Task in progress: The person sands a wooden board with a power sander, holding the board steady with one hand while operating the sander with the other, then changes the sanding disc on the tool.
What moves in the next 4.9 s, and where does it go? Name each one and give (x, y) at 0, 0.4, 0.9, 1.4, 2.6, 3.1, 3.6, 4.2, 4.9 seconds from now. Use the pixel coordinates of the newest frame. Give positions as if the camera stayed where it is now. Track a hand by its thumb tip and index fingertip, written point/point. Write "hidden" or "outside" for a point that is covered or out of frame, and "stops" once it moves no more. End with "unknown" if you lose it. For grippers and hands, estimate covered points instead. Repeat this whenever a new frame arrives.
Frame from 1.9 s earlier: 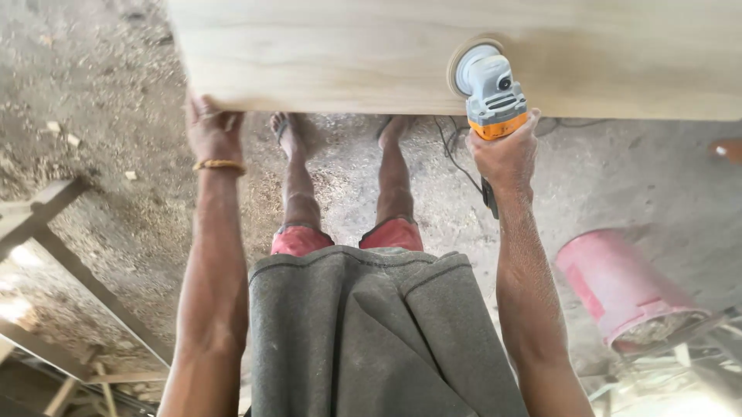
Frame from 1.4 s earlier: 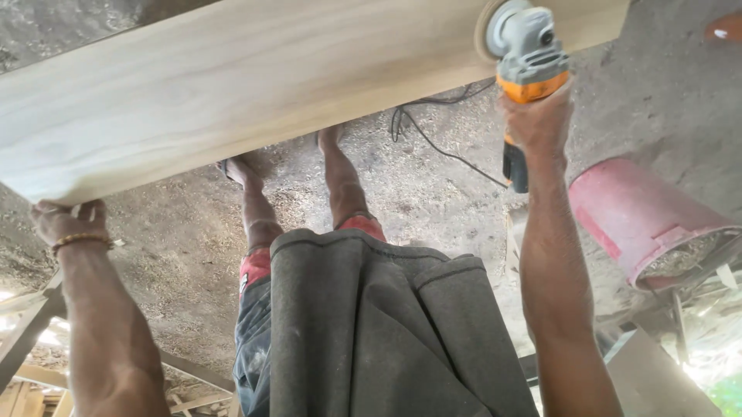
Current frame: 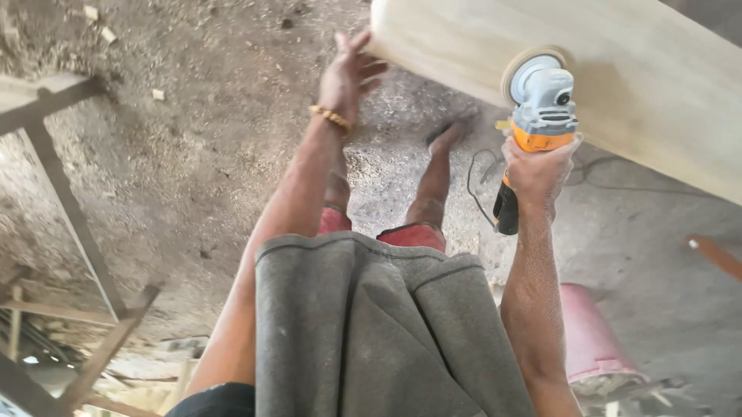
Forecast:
orange and grey power sander: (541, 133) (473, 81) (502, 122) (604, 176) (520, 293) (492, 305) (496, 291) (445, 286) (440, 277)
wooden board cabinet: (568, 75) (568, 75) (568, 75) (568, 75) (568, 75) (568, 75) (568, 75) (554, 108) (602, 127)
left hand: (336, 35)/(369, 33) (346, 22)/(390, 27) (351, 28)/(366, 25) (312, 31)/outside (503, 193)/(541, 184) (464, 184)/(479, 164) (462, 318)/(474, 327) (640, 126)/(647, 89) (669, 106)/(618, 78)
right hand: (508, 135)/(558, 127) (445, 91)/(498, 69) (476, 127)/(521, 116) (581, 171)/(622, 169) (521, 289)/(523, 286) (495, 298)/(496, 293) (506, 292)/(496, 282) (462, 284)/(454, 274) (453, 278)/(445, 269)

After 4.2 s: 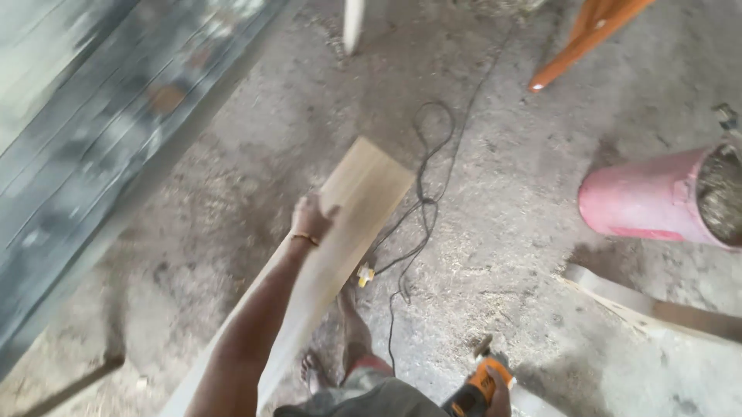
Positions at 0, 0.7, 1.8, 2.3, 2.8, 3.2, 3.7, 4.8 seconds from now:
orange and grey power sander: (482, 380) (476, 374) outside outside (492, 415) (563, 399) (518, 365) (351, 348)
wooden board cabinet: (296, 295) (308, 273) (288, 301) (250, 262) (244, 274) (270, 295) (283, 278) (283, 278)
left hand: (339, 207)/(318, 196) (302, 224)/(285, 249) (161, 367)/(175, 379) (153, 320)/(133, 328) (137, 334)/(122, 336) (88, 400)/(76, 401) outside outside
right hand: (488, 359)/(478, 358) (483, 361)/(475, 359) (476, 416)/(476, 414) (477, 404)/(475, 403) (502, 402)/(493, 398) (559, 383)/(566, 380) (519, 354)/(514, 332) (340, 355)/(333, 328)

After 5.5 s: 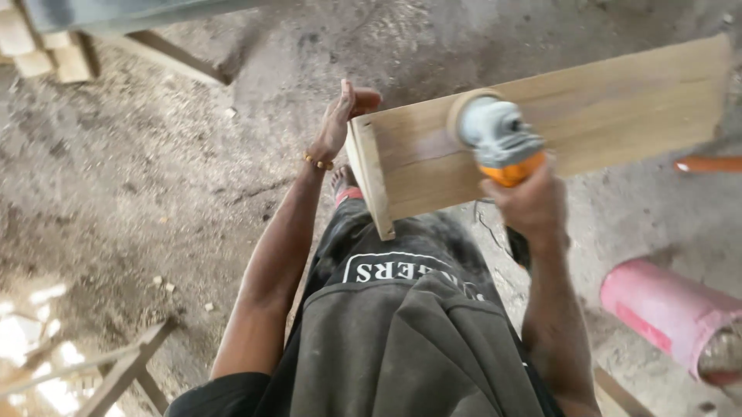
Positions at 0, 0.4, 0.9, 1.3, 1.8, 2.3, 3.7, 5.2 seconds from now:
orange and grey power sander: (510, 166) (509, 155) (691, 142) (537, 138) (658, 132) (722, 135) (609, 170) (698, 166)
wooden board cabinet: (539, 125) (539, 141) (515, 158) (520, 146) (512, 149) (487, 154) (499, 150) (506, 152)
left hand: (343, 83)/(376, 97) (364, 97)/(379, 131) (345, 111)/(355, 140) (343, 110)/(351, 139) (353, 123)/(354, 134) (332, 126)/(343, 151) (332, 118)/(343, 145) (332, 120)/(341, 147)
right hand: (485, 181)/(529, 159) (486, 171)/(533, 145) (651, 145)/(690, 133) (527, 155)/(574, 127) (625, 149)/(688, 123) (693, 135)/(717, 120) (586, 184)/(635, 164) (668, 167)/(708, 158)

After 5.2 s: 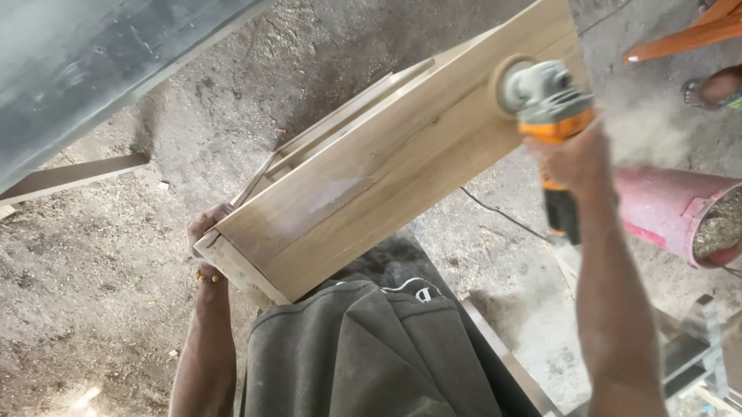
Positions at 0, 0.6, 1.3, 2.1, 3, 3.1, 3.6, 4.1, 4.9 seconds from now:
orange and grey power sander: (555, 127) (465, 183) (575, 120) (576, 119) (579, 120) (593, 119) (591, 116) (510, 170) (611, 135)
right hand: (529, 139)/(564, 115) (447, 207)/(488, 169) (546, 134)/(603, 109) (546, 139)/(604, 106) (550, 134)/(566, 116) (563, 122)/(577, 113) (562, 128)/(576, 113) (492, 188)/(529, 153) (582, 136)/(605, 125)

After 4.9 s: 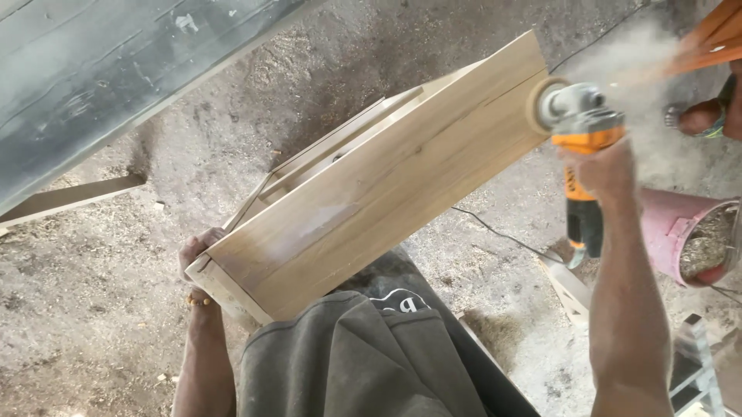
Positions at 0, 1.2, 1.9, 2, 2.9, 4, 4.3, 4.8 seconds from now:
orange and grey power sander: (586, 148) (558, 155) (543, 178) (573, 157) (478, 216) (369, 282) (429, 216) (346, 235)
wooden board cabinet: (383, 180) (375, 181) (380, 169) (379, 168) (391, 163) (388, 168) (381, 172) (366, 171)
left hand: (189, 240)/(218, 253) (188, 239)/(216, 254) (187, 232)/(217, 248) (188, 230)/(217, 246) (182, 227)/(213, 243) (223, 219)/(215, 216) (226, 213)/(220, 213) (220, 215)/(212, 214)
right hand: (559, 150)/(580, 139) (532, 173)/(574, 147) (523, 196)/(560, 166) (548, 169)/(574, 144) (462, 236)/(499, 200) (363, 301)/(395, 260) (399, 234)/(431, 205) (340, 263)/(368, 214)

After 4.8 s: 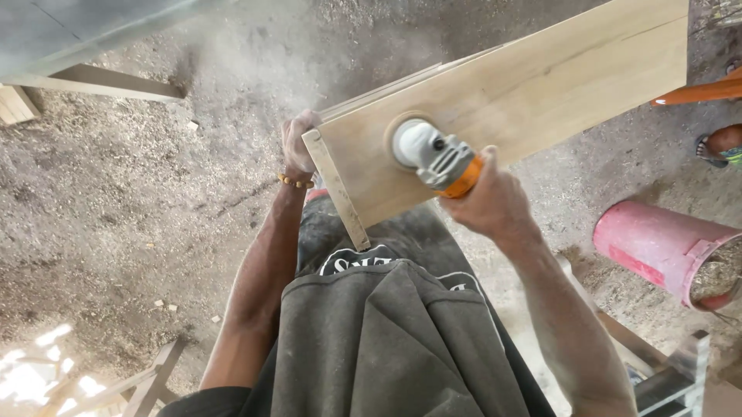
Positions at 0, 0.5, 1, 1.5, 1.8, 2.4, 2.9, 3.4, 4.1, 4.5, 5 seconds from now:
orange and grey power sander: (453, 173) (552, 135) (434, 146) (619, 129) (473, 188) (440, 207) (530, 171) (500, 188) (565, 160) (517, 196) (522, 205)
wooden board cabinet: (493, 110) (495, 113) (489, 111) (494, 120) (505, 106) (510, 116) (509, 118) (506, 117) (509, 119) (501, 119) (495, 118)
left hand: (329, 128)/(319, 126) (323, 126)/(318, 123) (304, 116)/(319, 138) (321, 131)/(310, 130) (320, 126)/(322, 135) (319, 122)/(330, 142) (319, 122)/(325, 141) (323, 124)/(328, 140) (316, 123)/(330, 146) (314, 119)/(325, 142) (316, 110)/(322, 132)
right hand: (443, 198)/(480, 156) (517, 151)/(541, 130) (425, 174)/(458, 131) (586, 127)/(614, 106) (459, 204)/(495, 177) (426, 230)/(466, 194) (506, 189)/(558, 163) (474, 203)/(524, 178) (541, 176)/(592, 153) (494, 212)/(545, 182) (492, 220)/(534, 198)

